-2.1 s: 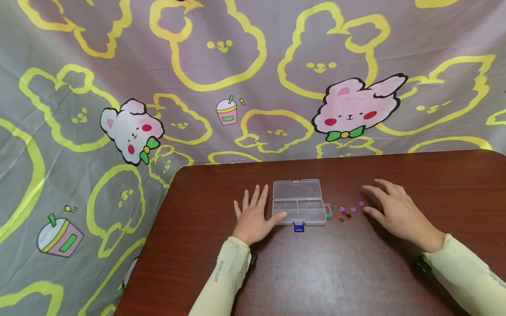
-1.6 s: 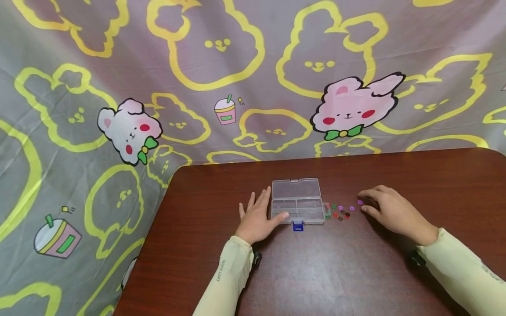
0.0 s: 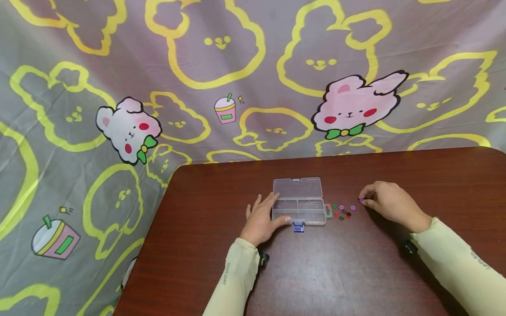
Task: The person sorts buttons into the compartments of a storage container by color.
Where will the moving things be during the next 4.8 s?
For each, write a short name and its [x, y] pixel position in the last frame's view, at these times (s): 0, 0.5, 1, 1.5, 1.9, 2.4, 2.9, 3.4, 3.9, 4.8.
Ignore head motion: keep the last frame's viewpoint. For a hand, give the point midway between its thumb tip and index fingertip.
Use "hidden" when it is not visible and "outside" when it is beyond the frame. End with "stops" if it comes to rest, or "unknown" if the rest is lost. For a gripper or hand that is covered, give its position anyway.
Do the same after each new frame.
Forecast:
small purple button: [361, 201] [361, 201] [362, 201] [361, 201] [360, 201] [356, 199] [348, 198] [344, 197] [339, 197] [328, 199]
right hand: [362, 202] [362, 201] [363, 202] [363, 202] [362, 202] [358, 200] [349, 200] [345, 200] [339, 200] [328, 200]

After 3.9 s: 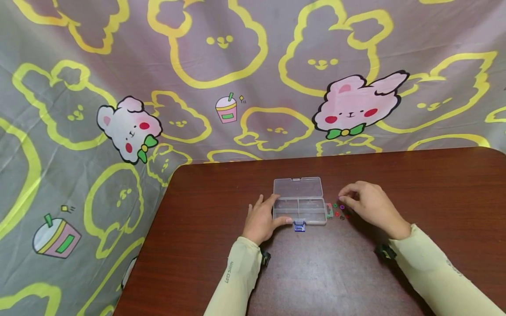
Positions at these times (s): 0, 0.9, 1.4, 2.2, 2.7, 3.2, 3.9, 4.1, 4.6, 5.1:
small purple button: [340, 197] [329, 198] [323, 199] [317, 201] stops
right hand: [340, 199] [329, 199] [323, 201] [318, 204] [317, 205] [318, 204] [325, 203] [327, 203] [335, 202] [341, 202]

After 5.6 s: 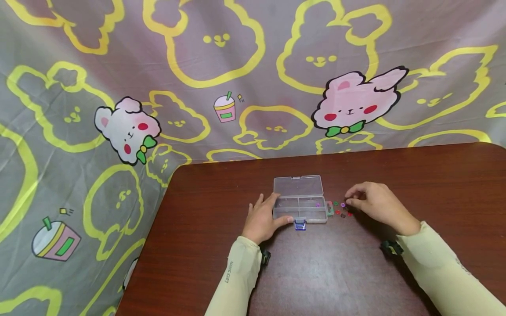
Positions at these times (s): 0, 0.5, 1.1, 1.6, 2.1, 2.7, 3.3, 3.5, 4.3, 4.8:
right hand: [347, 202] [352, 203] stops

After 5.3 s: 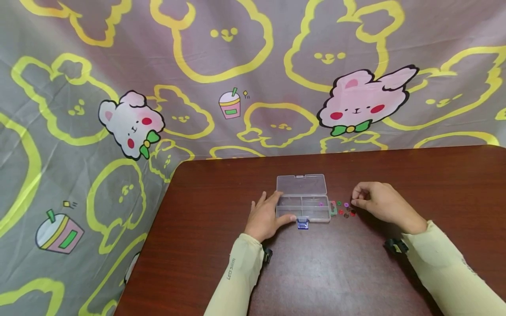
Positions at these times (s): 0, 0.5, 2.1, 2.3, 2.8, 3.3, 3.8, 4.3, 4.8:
small purple button: [353, 200] [349, 199] [336, 196] [334, 196] [328, 196] [322, 196] [317, 198] [313, 199] [312, 201]
right hand: [355, 203] [352, 201] [339, 198] [336, 198] [331, 198] [323, 199] [318, 201] stops

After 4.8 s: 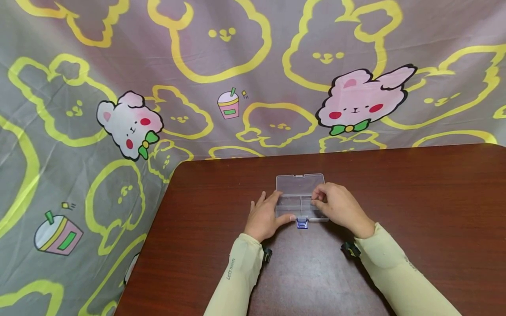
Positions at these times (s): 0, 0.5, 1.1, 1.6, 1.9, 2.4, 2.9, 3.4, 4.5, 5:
right hand: [315, 202] [316, 202] [316, 201] [321, 198] [327, 194] [336, 190] [340, 194] [346, 201] [345, 208] [345, 208]

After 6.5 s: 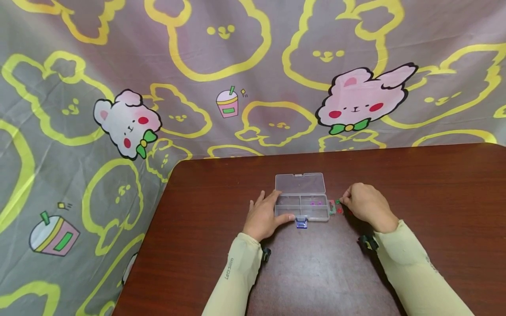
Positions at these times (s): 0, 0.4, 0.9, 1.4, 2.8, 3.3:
small purple button: [341, 199] [339, 197] [337, 194] [335, 193] [327, 196] [323, 196]
right hand: [343, 204] [341, 202] [340, 196] [339, 195] [328, 199] [325, 197]

